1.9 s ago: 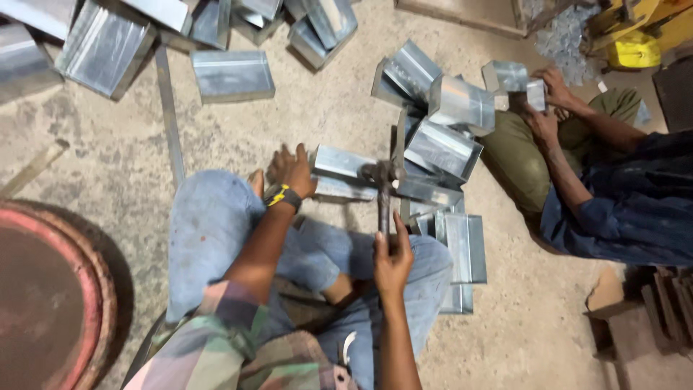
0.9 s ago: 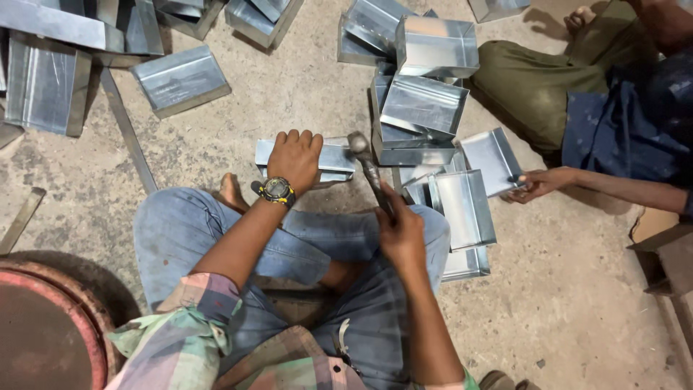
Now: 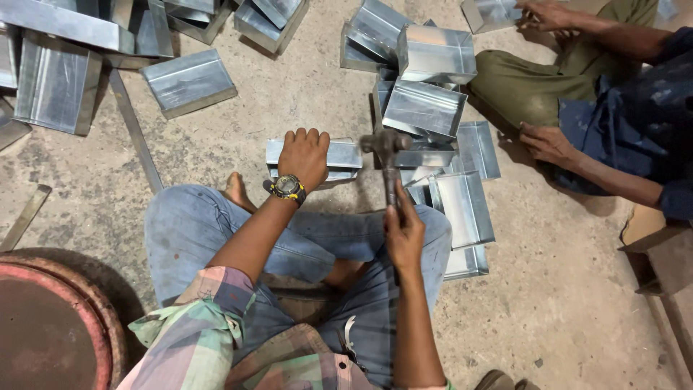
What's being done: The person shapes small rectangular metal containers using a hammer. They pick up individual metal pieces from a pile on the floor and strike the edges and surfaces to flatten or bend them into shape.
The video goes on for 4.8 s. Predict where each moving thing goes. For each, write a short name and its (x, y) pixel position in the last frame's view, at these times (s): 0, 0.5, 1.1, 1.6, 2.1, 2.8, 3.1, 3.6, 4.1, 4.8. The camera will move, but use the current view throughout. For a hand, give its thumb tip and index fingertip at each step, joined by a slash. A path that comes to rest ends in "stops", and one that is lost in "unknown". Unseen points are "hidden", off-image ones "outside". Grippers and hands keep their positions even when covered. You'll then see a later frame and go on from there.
ball-peen hammer: (388, 165) (381, 162) (402, 177) (406, 177) (412, 173) (395, 185) (431, 197) (439, 183) (421, 168) (385, 159)
rectangular sheet-metal tray: (314, 158) (316, 149) (312, 162) (298, 145) hidden hidden hidden hidden hidden hidden
rectangular sheet-metal tray: (424, 158) (424, 158) (424, 158) (424, 158) (424, 158) (426, 160) (421, 160) (361, 166) (318, 153) (316, 136)
left hand: (319, 151)/(321, 144) (320, 156)/(324, 140) (287, 144)/(296, 152) (280, 125)/(284, 139) outside (393, 154)/(390, 146) (390, 161)/(386, 157) (337, 183)/(324, 180) (329, 151)/(302, 120) (325, 144)/(310, 108)
right hand: (386, 206)/(400, 180) (379, 209)/(391, 186) (394, 207)/(407, 187) (397, 205)/(411, 186) (401, 202)/(414, 185) (381, 217)/(396, 201) (408, 222)/(429, 210) (415, 218)/(435, 200) (404, 213)/(424, 189) (376, 200)/(388, 176)

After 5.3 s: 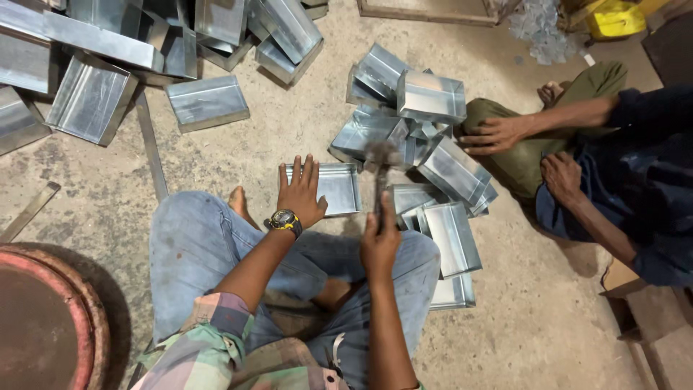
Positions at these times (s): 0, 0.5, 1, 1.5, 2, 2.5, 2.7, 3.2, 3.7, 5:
ball-peen hammer: (381, 175) (397, 196) (408, 188) (372, 197) (376, 188) (386, 195) (383, 192) (426, 203) (394, 186) (461, 215)
rectangular sheet-metal tray: (321, 190) (330, 184) (318, 161) (318, 183) (318, 193) (317, 196) (317, 197) (323, 189) stops
left hand: (324, 200)/(314, 161) (308, 187)/(311, 171) (332, 175)/(326, 151) (337, 194)/(326, 169) (338, 208)/(325, 184) (339, 209)/(325, 186) (332, 206)/(322, 187) (319, 184)/(325, 171) (319, 193)/(322, 178) (293, 190)/(271, 165)
right hand: (371, 212)/(384, 193) (387, 226)/(401, 208) (390, 228)/(408, 207) (371, 236)/(381, 216) (369, 227)/(379, 206) (377, 231)/(390, 211) (379, 232)/(389, 210) (415, 230)/(408, 217) (397, 211)/(393, 217) (432, 243)/(419, 237)

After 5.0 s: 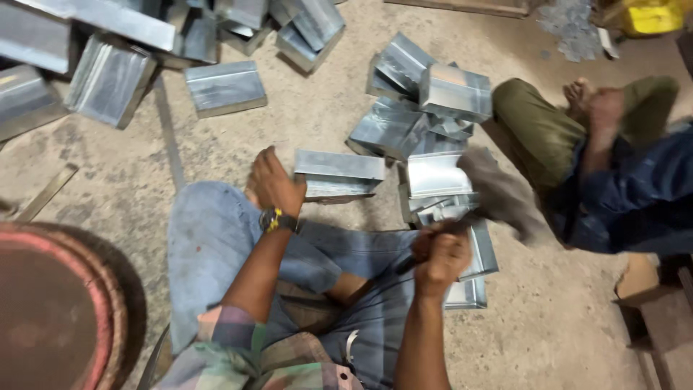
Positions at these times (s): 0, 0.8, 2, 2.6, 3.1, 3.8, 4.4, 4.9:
ball-peen hammer: (482, 208) (368, 183) (606, 214) (446, 176) (390, 180) (372, 150) (407, 168) (399, 181)
rectangular sheet-metal tray: (339, 174) (365, 169) (321, 165) (327, 166) (326, 169) (367, 163) (335, 163) (334, 166)
left hand: (304, 172)/(283, 145) (322, 176)/(313, 156) (329, 159)/(329, 147) (330, 160)/(332, 154) (332, 160)/(334, 150) (333, 176)/(331, 160) (332, 162)/(336, 149) (342, 161)/(344, 149)
right hand: (450, 236)/(436, 228) (363, 207)/(359, 211) (531, 252)/(516, 220) (430, 209)/(421, 208) (390, 208)/(385, 211) (373, 189)/(381, 170) (401, 211)/(412, 190) (389, 219)/(401, 200)

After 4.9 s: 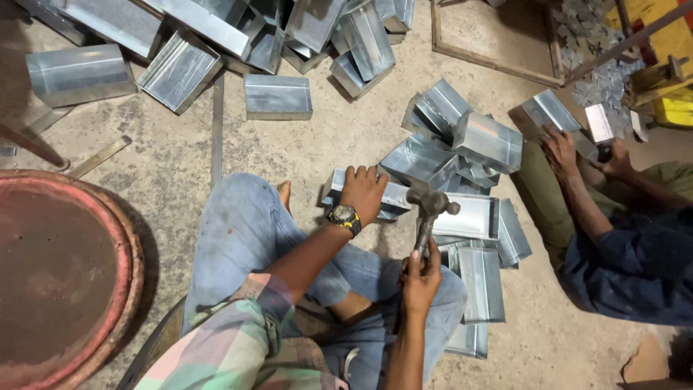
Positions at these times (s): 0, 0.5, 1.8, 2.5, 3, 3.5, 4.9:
ball-peen hammer: (427, 220) (482, 230) (382, 197) (431, 219) (457, 246) (458, 248) (440, 231)
rectangular sheet-metal tray: (368, 194) (381, 202) (391, 196) (373, 182) hidden hidden hidden
rectangular sheet-metal tray: (417, 160) (417, 160) (417, 160) (417, 160) (417, 160) (417, 172) (364, 188)
left hand: (377, 191)/(381, 181) (341, 199)/(342, 189) (352, 198)/(348, 186) (351, 192)/(347, 189) (408, 37)/(400, 23) (422, 197)/(417, 188) (374, 194)/(375, 160)
right hand: (411, 253)/(425, 237) (442, 262)/(471, 249) (381, 231)/(394, 212) (416, 245)/(432, 234) (438, 268)/(453, 261) (438, 269)/(452, 262) (419, 264)/(440, 251)

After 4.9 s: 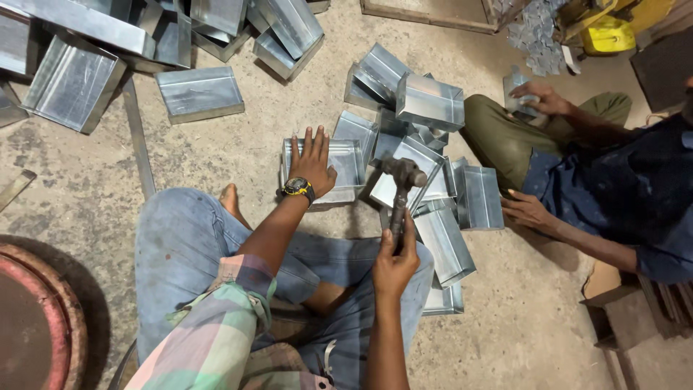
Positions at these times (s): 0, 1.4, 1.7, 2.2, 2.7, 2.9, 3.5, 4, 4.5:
ball-peen hammer: (401, 195) (402, 195) (424, 192) (417, 189) (391, 192) (388, 185) (509, 206) (400, 184) (396, 189)
rectangular sheet-metal tray: (323, 165) (318, 172) (322, 158) (318, 185) (315, 189) (317, 189) (317, 174) stops
left hand: (331, 169)/(325, 134) (338, 181)/(321, 140) (338, 170)/(321, 129) (334, 203)/(329, 177) (317, 165)/(321, 154) (319, 173)/(314, 167) (327, 183)/(326, 161) stops
right hand: (386, 233)/(405, 215) (395, 229)/(410, 211) (399, 227)/(416, 213) (396, 234)/(414, 217) (382, 235)/(396, 216) (375, 225)/(388, 207) (447, 245)/(482, 233) (394, 230)/(406, 209) (384, 230)/(398, 211)

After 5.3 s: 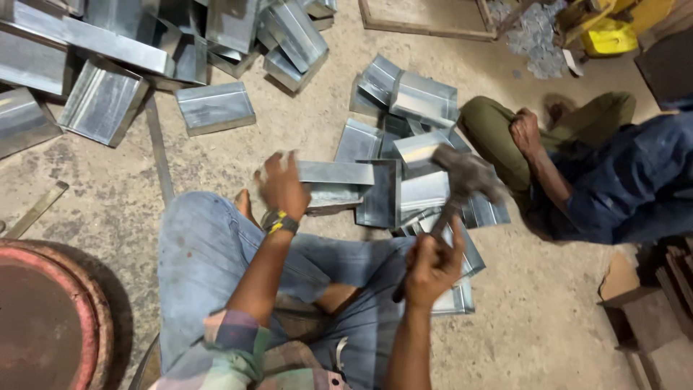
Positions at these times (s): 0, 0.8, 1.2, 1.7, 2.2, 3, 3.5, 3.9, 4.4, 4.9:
ball-peen hammer: (457, 198) (334, 175) (358, 148) (405, 171) (392, 191) (381, 189) (397, 176) (438, 167) (374, 181) (363, 181)
rectangular sheet-metal tray: (334, 182) (357, 181) (348, 186) (324, 179) (337, 174) (318, 182) (322, 176) (361, 180) (362, 174) (359, 173)
left hand: (301, 184)/(294, 155) (314, 195)/(304, 178) (316, 198)/(305, 180) (316, 173)/(318, 162) (303, 173)/(288, 146) (325, 182)/(323, 166) (326, 181)/(326, 159) (330, 194)/(324, 176) (327, 193)/(323, 175) (321, 186)/(320, 169)
right hand: (426, 240)/(454, 220) (345, 212)/(351, 181) (354, 196)/(364, 166) (402, 223)/(416, 195) (390, 233)/(403, 212) (379, 222)/(391, 200) (393, 225)/(407, 200) (403, 225)/(426, 198) (371, 226)/(379, 200) (364, 228)/(373, 203)

